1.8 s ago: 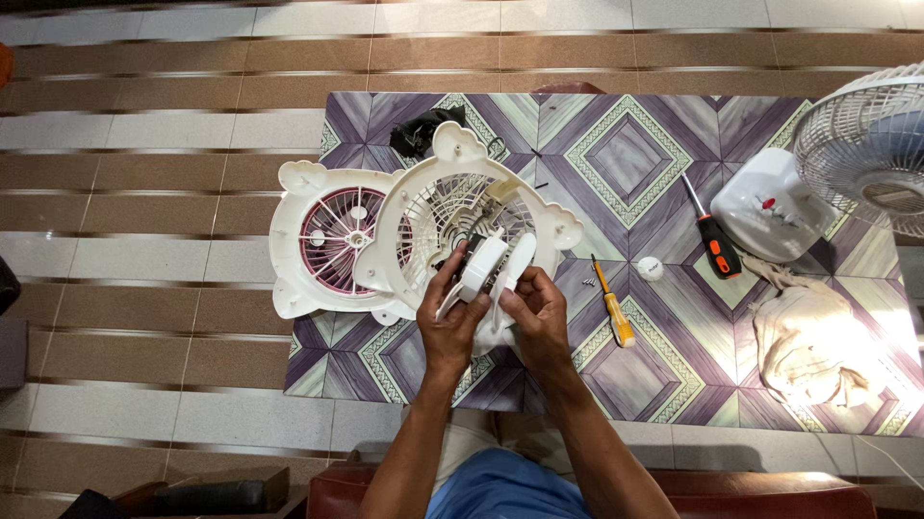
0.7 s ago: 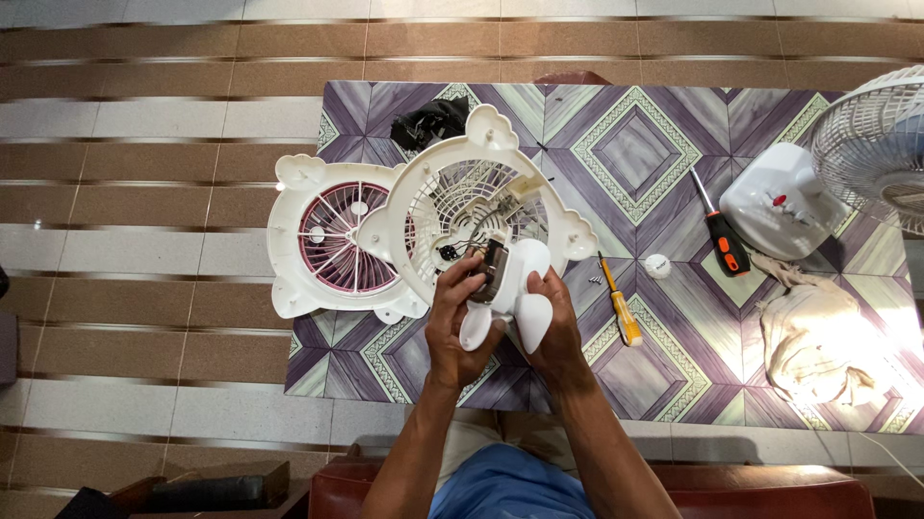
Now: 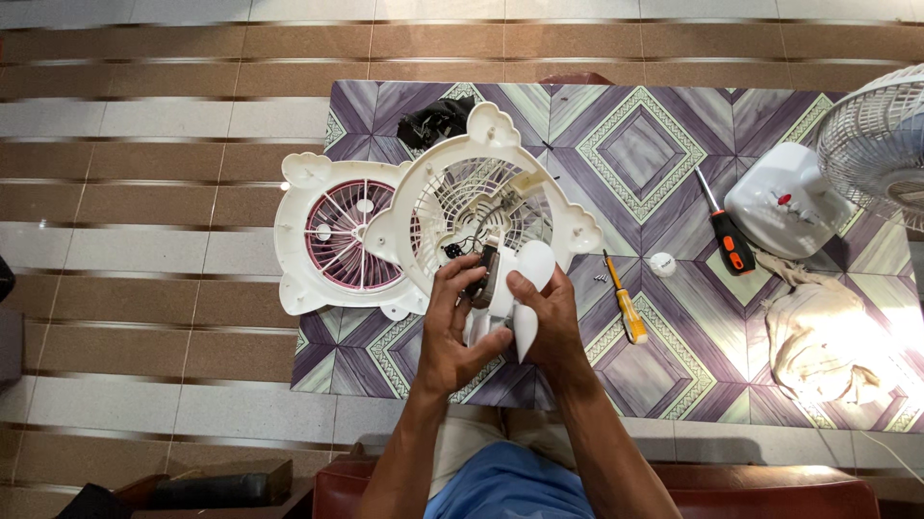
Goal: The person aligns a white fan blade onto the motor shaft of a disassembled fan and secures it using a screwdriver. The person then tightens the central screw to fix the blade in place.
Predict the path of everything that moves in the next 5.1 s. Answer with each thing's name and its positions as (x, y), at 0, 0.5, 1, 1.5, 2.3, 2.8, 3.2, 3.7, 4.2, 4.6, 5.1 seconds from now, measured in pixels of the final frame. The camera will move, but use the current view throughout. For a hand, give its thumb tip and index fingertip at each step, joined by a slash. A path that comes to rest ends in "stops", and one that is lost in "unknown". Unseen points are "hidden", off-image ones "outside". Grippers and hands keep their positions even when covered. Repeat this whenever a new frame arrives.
white three-blade propeller with motor: (508, 288) (494, 291) (486, 296) (478, 297) (421, 276) (418, 257) (411, 228) (414, 240) (437, 249) (473, 293) (470, 300)
cream fan housing with white grille: (484, 215) (484, 215) (484, 215) (484, 215) (484, 215) (476, 178) (480, 155) (469, 178) (477, 185) stops
left hand: (509, 333)/(484, 270) (491, 313)/(468, 274) (471, 299)/(455, 279) (454, 294)/(447, 280) (389, 269)/(403, 250) (386, 241)/(399, 222) (377, 216)/(387, 197) (383, 232)/(392, 213) (406, 236)/(413, 217) (446, 264)/(446, 243) (439, 274)/(451, 257)
right hand: (512, 274)/(508, 260) (505, 296)/(506, 273) (487, 305)/(499, 286) (490, 305)/(493, 282) (569, 276)/(573, 274) (532, 239)/(532, 237) (539, 208)/(536, 207) (518, 225)/(515, 228) (539, 254)/(525, 268) (547, 276)/(534, 292) (512, 302)/(500, 299)

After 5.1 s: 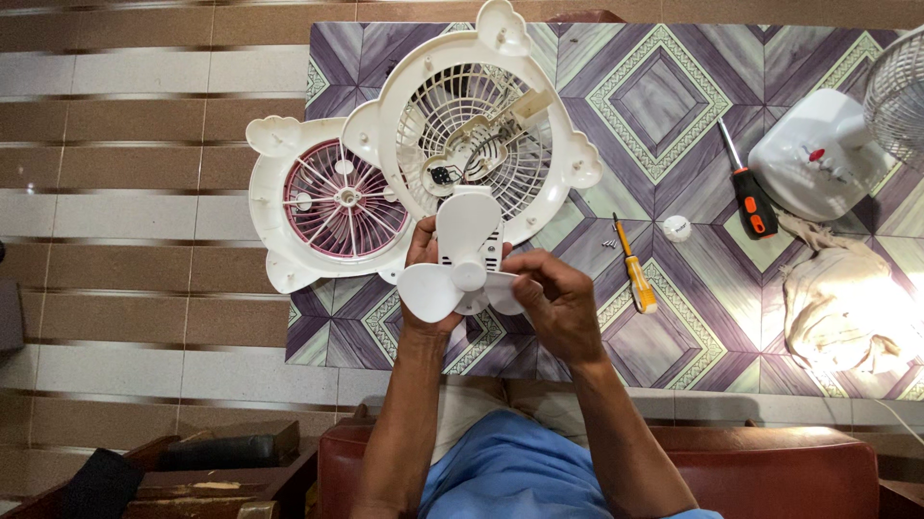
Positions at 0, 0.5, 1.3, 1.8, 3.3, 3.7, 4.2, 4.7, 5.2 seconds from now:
white three-blade propeller with motor: (468, 272) (482, 267) (472, 270) (473, 272) (487, 276) (487, 280) (485, 279) (490, 281) (479, 267)
left hand: (432, 243)/(446, 222) (444, 244)/(449, 232) (428, 244)/(440, 232) (433, 246)/(446, 234) (451, 265)/(457, 245) (452, 262)/(460, 245) (454, 262)/(458, 245) (451, 260)/(460, 247) (456, 269)/(455, 240)
right hand: (513, 277)/(501, 270) (523, 258)/(509, 252) (503, 255)/(491, 250) (499, 258)/(488, 230) (509, 264)/(496, 238) (510, 271)/(493, 233) (512, 263)/(489, 238) (513, 268)/(502, 254) (510, 255)/(501, 249)

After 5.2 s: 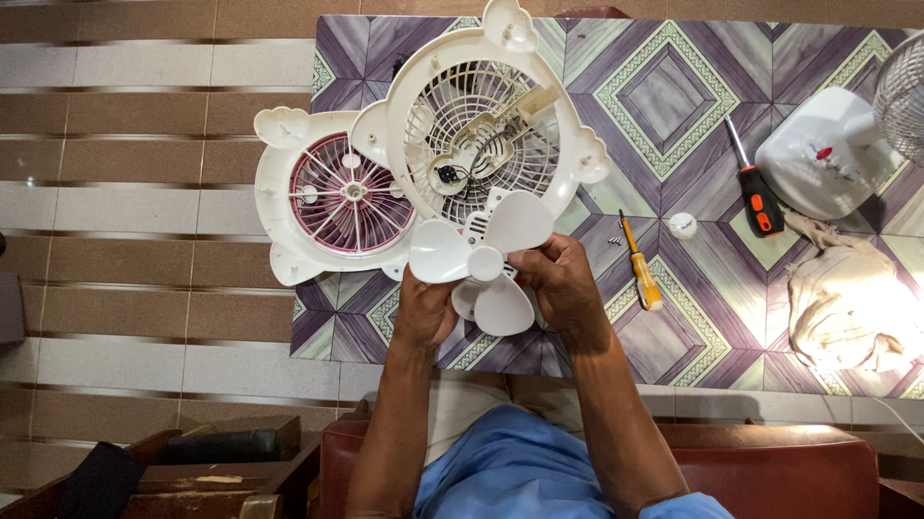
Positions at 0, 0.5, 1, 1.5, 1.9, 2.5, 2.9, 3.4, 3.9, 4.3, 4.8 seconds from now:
white three-blade propeller with motor: (485, 264) (460, 256) (451, 253) (484, 254) (506, 248) (517, 240) (524, 235) (518, 236) (500, 257) (489, 265) (478, 246)
left hand: (462, 266)/(461, 236) (444, 260)/(445, 234) (435, 254)/(441, 237) (451, 255)/(452, 231) (492, 258)/(473, 225) (488, 263)/(492, 232) (502, 273)/(495, 237) (522, 279)/(486, 234) (489, 269)/(461, 240) (465, 268)/(461, 240) (446, 257)/(448, 237)
right hand: (517, 253)/(508, 246) (522, 246)/(504, 250) (510, 253)/(494, 255) (557, 226)/(503, 232) (496, 287)/(550, 192) (489, 257)/(536, 197) (508, 244)/(541, 202) (493, 253)/(548, 199) (523, 317)/(532, 203) (530, 188)/(511, 192) (504, 247)/(495, 185)

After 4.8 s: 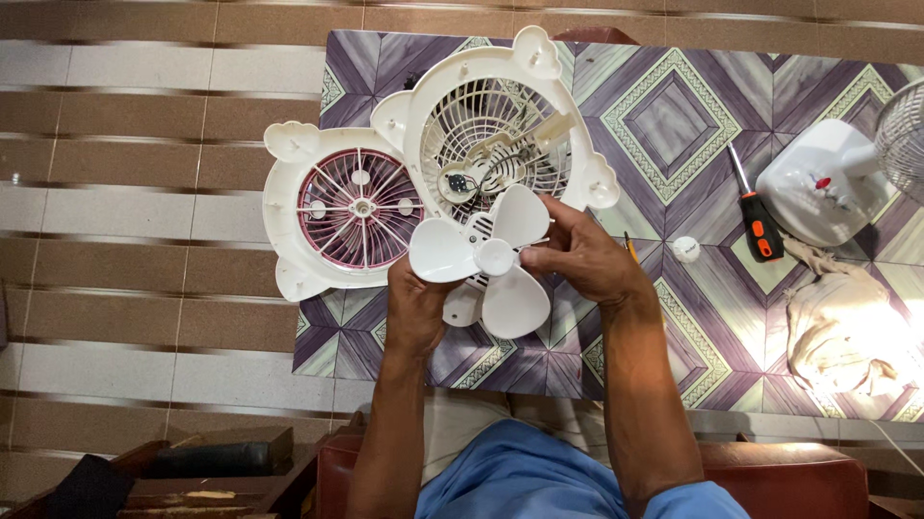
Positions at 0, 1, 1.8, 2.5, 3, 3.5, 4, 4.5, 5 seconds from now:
white three-blade propeller with motor: (492, 258) (556, 217) (506, 191) (497, 197) (507, 194) (505, 192) stops
cream fan housing with white grille: (497, 148) (497, 148) (506, 198) (507, 198) (515, 197) (514, 197) (510, 192) (506, 187) (506, 196)
left hand: (461, 267)/(462, 249) (441, 216)/(395, 192) (458, 263)/(436, 223) (458, 262)/(436, 222) (460, 257)/(441, 222) (463, 255)/(441, 229) (461, 249)/(445, 227) (435, 234)/(436, 207) (433, 236)/(434, 208)
right hand: (519, 258)/(509, 200) (574, 224)/(567, 192) (529, 196)/(541, 165) (519, 200)/(531, 172) (526, 198)/(540, 175) (520, 203)/(563, 172) (528, 202)/(576, 150) (565, 190)/(576, 125) (509, 238)/(501, 137)

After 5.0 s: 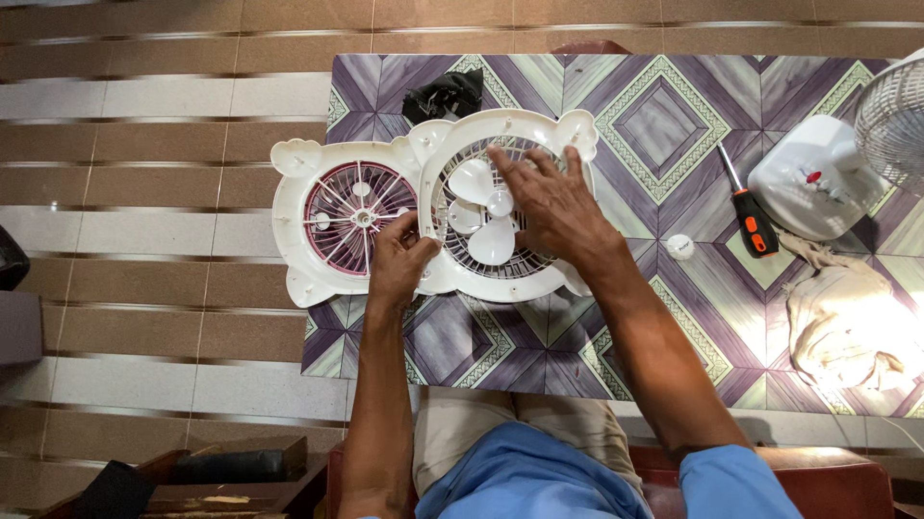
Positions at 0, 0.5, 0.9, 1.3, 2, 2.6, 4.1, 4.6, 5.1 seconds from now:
white three-blade propeller with motor: (498, 203) (497, 210) (501, 208) (517, 212) (513, 202) (505, 204) (491, 202) (491, 197) (495, 193)
left hand: (437, 244)/(438, 218) (436, 244)/(437, 219) (431, 240)/(413, 203) (512, 252)/(523, 184) (526, 240)/(528, 173) (521, 191)/(518, 145) (453, 233)/(465, 206) (446, 232)/(469, 189) (441, 244)/(447, 236)
right hand: (510, 245)/(497, 149) (505, 244)/(473, 157) (518, 257)/(506, 159) (563, 225)/(564, 185) (557, 210)/(559, 207) (549, 224)/(549, 212) (535, 228)/(531, 203) (523, 237)/(532, 200) (538, 220)/(536, 206)

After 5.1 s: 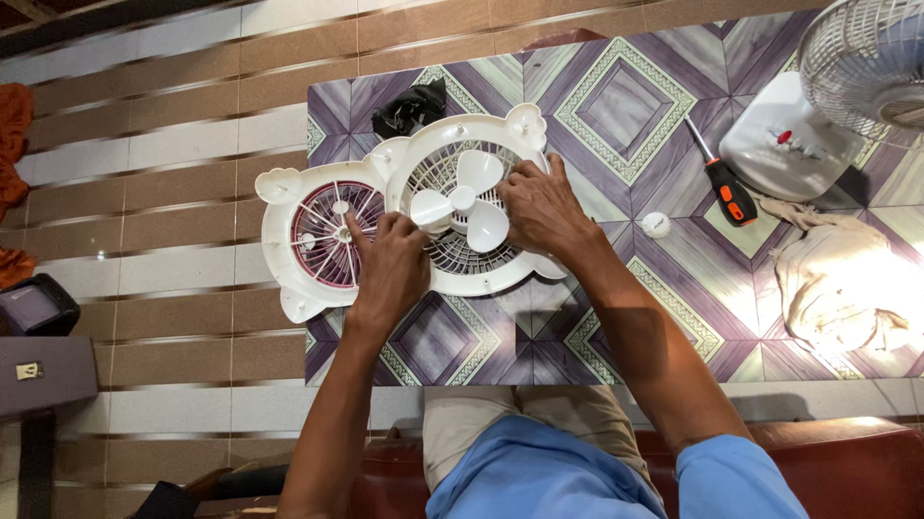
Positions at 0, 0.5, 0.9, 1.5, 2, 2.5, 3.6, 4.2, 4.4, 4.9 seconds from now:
left hand: (419, 255)/(425, 246) (449, 260)/(438, 232) (451, 260)/(436, 220) (447, 262)/(433, 232) (447, 264)/(423, 240) (449, 255)/(437, 234) (438, 255)/(439, 256) (430, 222)/(447, 194) (431, 225)/(448, 206) (438, 232)/(451, 208)

